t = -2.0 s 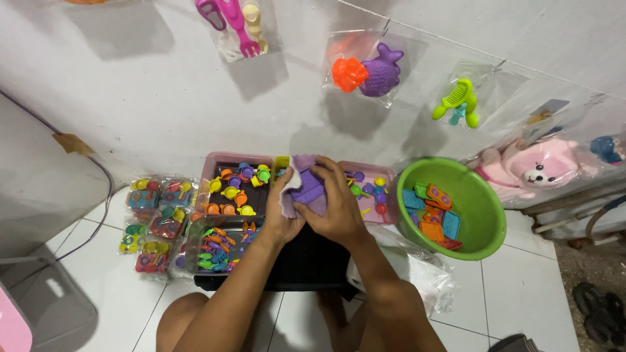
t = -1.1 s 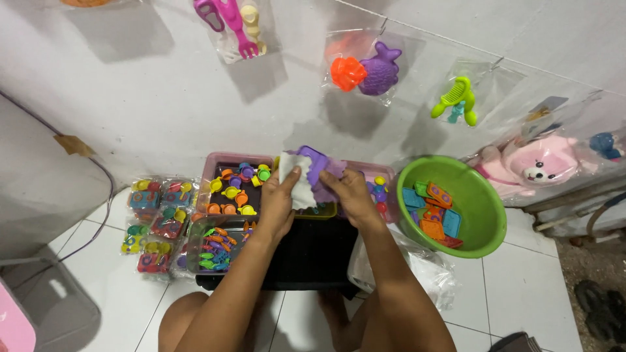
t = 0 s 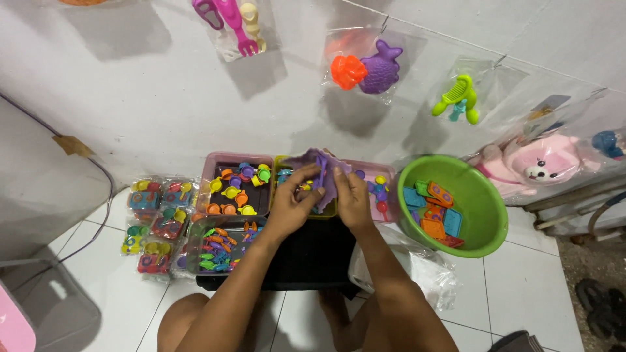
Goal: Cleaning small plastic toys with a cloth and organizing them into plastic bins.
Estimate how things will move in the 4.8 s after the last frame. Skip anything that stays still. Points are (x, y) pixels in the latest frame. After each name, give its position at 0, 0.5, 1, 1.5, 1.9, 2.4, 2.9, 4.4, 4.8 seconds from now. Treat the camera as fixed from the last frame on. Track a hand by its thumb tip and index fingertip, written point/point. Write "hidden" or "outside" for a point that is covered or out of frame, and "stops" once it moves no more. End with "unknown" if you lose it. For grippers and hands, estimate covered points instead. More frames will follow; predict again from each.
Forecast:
purple toy stove: (320, 174) (314, 184) (302, 184) (311, 176) (302, 172) (309, 180) (298, 171) (291, 183) (291, 184)
purple and white cloth: (328, 176) (316, 172) (301, 171) (336, 180) (312, 169) (325, 185) (315, 192) (306, 185) (309, 198)
left hand: (324, 190)/(322, 169) (313, 179)/(315, 169) (294, 167)/(310, 171) (304, 170)/(307, 164) (294, 166)/(292, 152) (302, 178)/(305, 160) (293, 165)/(289, 146) (278, 169)/(291, 161) (281, 175)/(295, 164)
right hand: (336, 170)/(337, 197) (319, 180)/(321, 190) (313, 185)/(302, 167) (356, 161)/(347, 174) (319, 178)/(309, 182) (324, 176)/(315, 168) (322, 183)/(312, 187) (308, 190)/(295, 180) (306, 192)/(292, 182)

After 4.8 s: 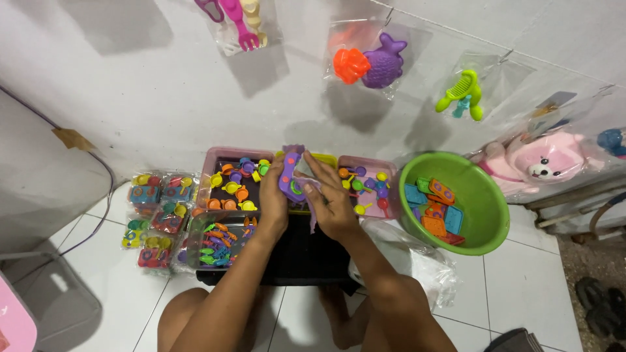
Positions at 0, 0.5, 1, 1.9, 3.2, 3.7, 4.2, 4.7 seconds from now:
purple toy stove: (291, 177) (303, 178) (307, 182) (289, 170) (278, 164) (313, 185) (313, 180) (317, 180)
purple and white cloth: (310, 191) (330, 185) (324, 194) (301, 175) (290, 175) (305, 168) (328, 188) (333, 185)
left hand: (282, 167)/(296, 156) (292, 168)/(306, 158) (297, 172)/(309, 162) (278, 159)/(292, 158) (270, 160)/(272, 149) (310, 176)/(317, 165) (326, 191)/(312, 152) (324, 194)/(319, 159)
right hand: (307, 185)/(293, 174) (345, 166)/(337, 185) (328, 168)/(316, 166) (299, 191)/(290, 177) (289, 194)/(280, 171) (315, 173)/(305, 156) (329, 171)/(317, 162) (330, 165)/(324, 188)

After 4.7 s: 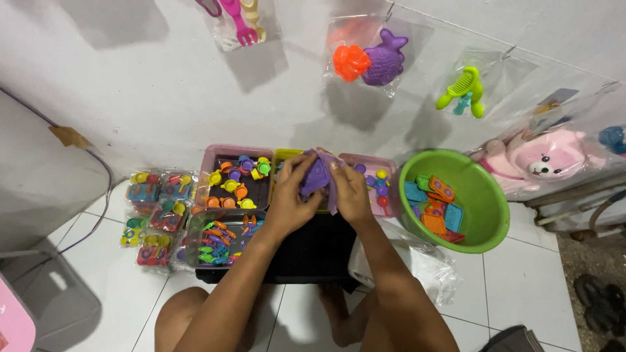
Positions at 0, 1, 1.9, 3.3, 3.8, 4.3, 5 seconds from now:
purple toy stove: (315, 176) (317, 170) (300, 164) (298, 155) (289, 161) (305, 163) (313, 168)
purple and white cloth: (331, 181) (328, 183) (321, 191) (315, 194) (315, 192) (317, 192) (326, 184)
left hand: (322, 190)/(317, 155) (321, 181)/(315, 154) (284, 155)/(299, 156) (310, 162)/(293, 131) (284, 159)/(277, 147) (308, 174)/(309, 160) (315, 179)/(319, 166)
right hand: (328, 161)/(322, 184) (334, 163)/(320, 154) (322, 170)/(308, 161) (333, 164)/(322, 166) (326, 174)/(314, 168) (321, 169)/(325, 164) (330, 164)/(329, 158)

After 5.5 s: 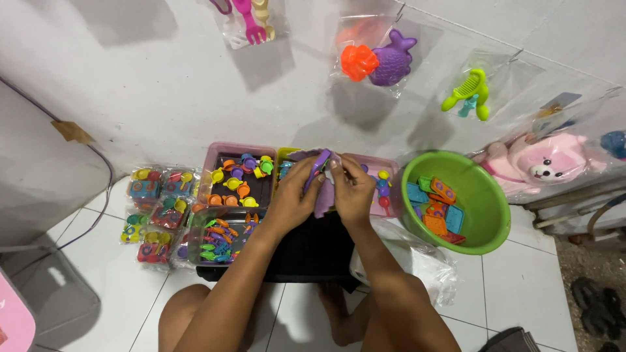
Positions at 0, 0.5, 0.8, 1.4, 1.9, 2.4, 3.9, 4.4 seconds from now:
purple toy stove: (317, 170) (319, 170) (318, 173) (306, 175) (299, 178) (306, 180) (285, 179) (281, 182)
purple and white cloth: (325, 191) (331, 188) (327, 184) (319, 164) (318, 164) (297, 165) (301, 174) (300, 175)
left hand: (321, 177)/(329, 160) (321, 180)/(329, 164) (321, 180)/(330, 167) (316, 180)/(316, 164) (312, 181)/(314, 173) (300, 164)/(321, 163) (250, 142)/(297, 149) (248, 149)/(288, 159)
right hand: (333, 163)/(330, 157) (331, 165)/(326, 161) (326, 168)/(323, 163) (320, 171)/(315, 163) (309, 182)/(305, 175) (316, 176)/(308, 169) (303, 184)/(300, 182) (302, 188)/(301, 187)

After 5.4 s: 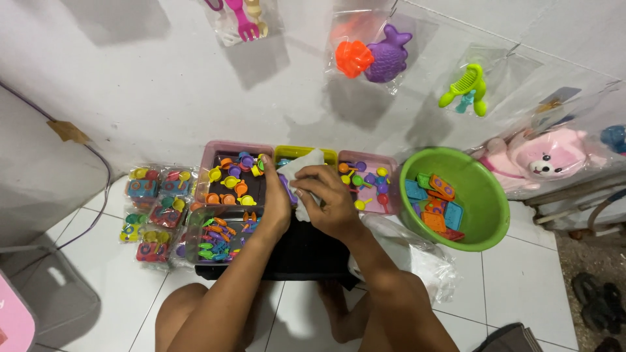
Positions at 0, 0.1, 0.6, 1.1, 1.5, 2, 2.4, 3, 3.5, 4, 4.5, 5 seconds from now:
purple toy stove: (288, 189) (289, 190) (292, 187) (292, 182) (284, 181) (293, 182) (295, 187) (300, 189) (288, 184) (277, 179) (296, 179) (306, 183)
purple and white cloth: (302, 174) (303, 176) (308, 175) (306, 167) (299, 165) (306, 168) (306, 164) (304, 166) (292, 172) (295, 173) (313, 186) (318, 189)
left hand: (261, 145)/(280, 150) (262, 145)/(280, 151) (266, 149)/(288, 156) (262, 143)/(291, 170) (246, 149)/(281, 152) (255, 154)/(286, 158) (266, 150)/(291, 162) (280, 155)/(296, 182) (242, 146)/(280, 152) (243, 147)/(275, 152) (261, 149)/(297, 155) (293, 153)/(317, 170)
right hand: (297, 188)/(293, 186) (297, 189)/(293, 189) (303, 183)/(300, 183) (307, 180)/(302, 178) (308, 183)/(304, 185) (314, 175)/(310, 175) (308, 178)/(302, 174) (304, 185)/(299, 181) (290, 194)/(284, 194) (292, 194)/(291, 192) (317, 173)/(317, 169) (321, 172)/(321, 167)

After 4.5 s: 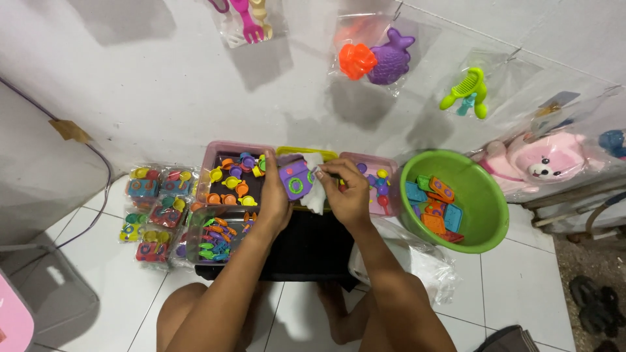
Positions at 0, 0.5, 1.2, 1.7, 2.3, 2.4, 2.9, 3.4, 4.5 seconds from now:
purple toy stove: (296, 180) (306, 183) (303, 184) (324, 170) (316, 175) (316, 176) (317, 169) (317, 173) (312, 166)
purple and white cloth: (314, 187) (319, 189) (314, 176) (324, 178) (333, 192) (333, 192) (329, 193) (331, 188) (324, 194)
left hand: (262, 150)/(297, 156) (294, 154)/(318, 171) (284, 163)/(307, 184) (331, 183)/(334, 157) (322, 192)/(316, 152) (321, 194)/(318, 157) (320, 196)/(324, 155) (326, 205)/(321, 151) (298, 172)/(305, 143)
right hand: (318, 174)/(318, 170) (321, 173)/(322, 168) (313, 177)/(312, 172) (339, 165)/(338, 162) (335, 164)/(337, 162) (337, 163)/(337, 161) (333, 165)/(334, 163) (336, 162)/(336, 163) (338, 162)/(335, 159)

